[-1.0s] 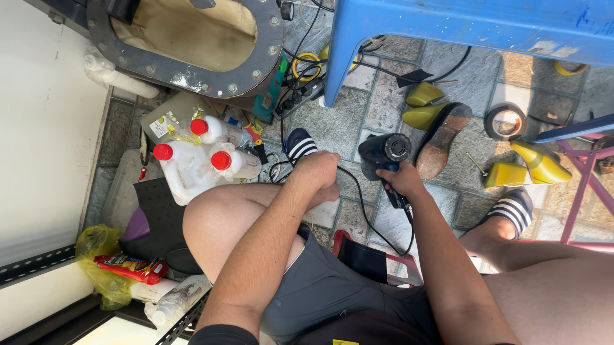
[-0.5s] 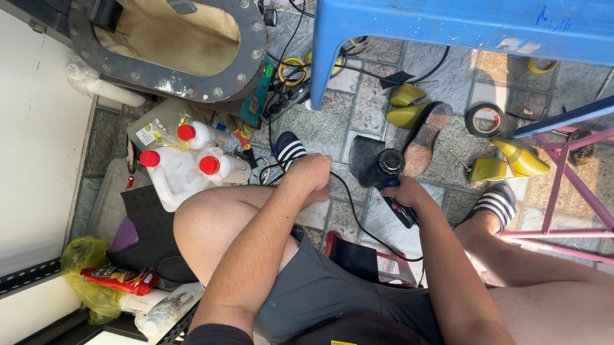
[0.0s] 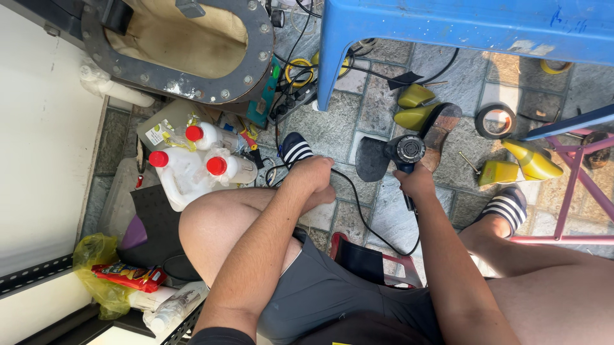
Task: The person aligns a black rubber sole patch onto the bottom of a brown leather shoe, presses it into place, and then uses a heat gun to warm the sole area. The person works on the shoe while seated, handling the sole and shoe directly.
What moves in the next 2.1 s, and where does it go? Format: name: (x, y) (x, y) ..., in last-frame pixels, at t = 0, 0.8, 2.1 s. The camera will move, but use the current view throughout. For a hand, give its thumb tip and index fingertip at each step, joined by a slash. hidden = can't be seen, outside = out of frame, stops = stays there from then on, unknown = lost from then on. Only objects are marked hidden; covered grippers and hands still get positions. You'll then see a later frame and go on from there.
dark blue heat gun: (406, 156) (404, 181) (451, 199)
left hand: (321, 182)/(329, 165) (331, 185)/(341, 167) (375, 168)/(384, 167)
right hand: (395, 173)/(408, 171) (397, 201)/(404, 199) (435, 210)/(444, 213)

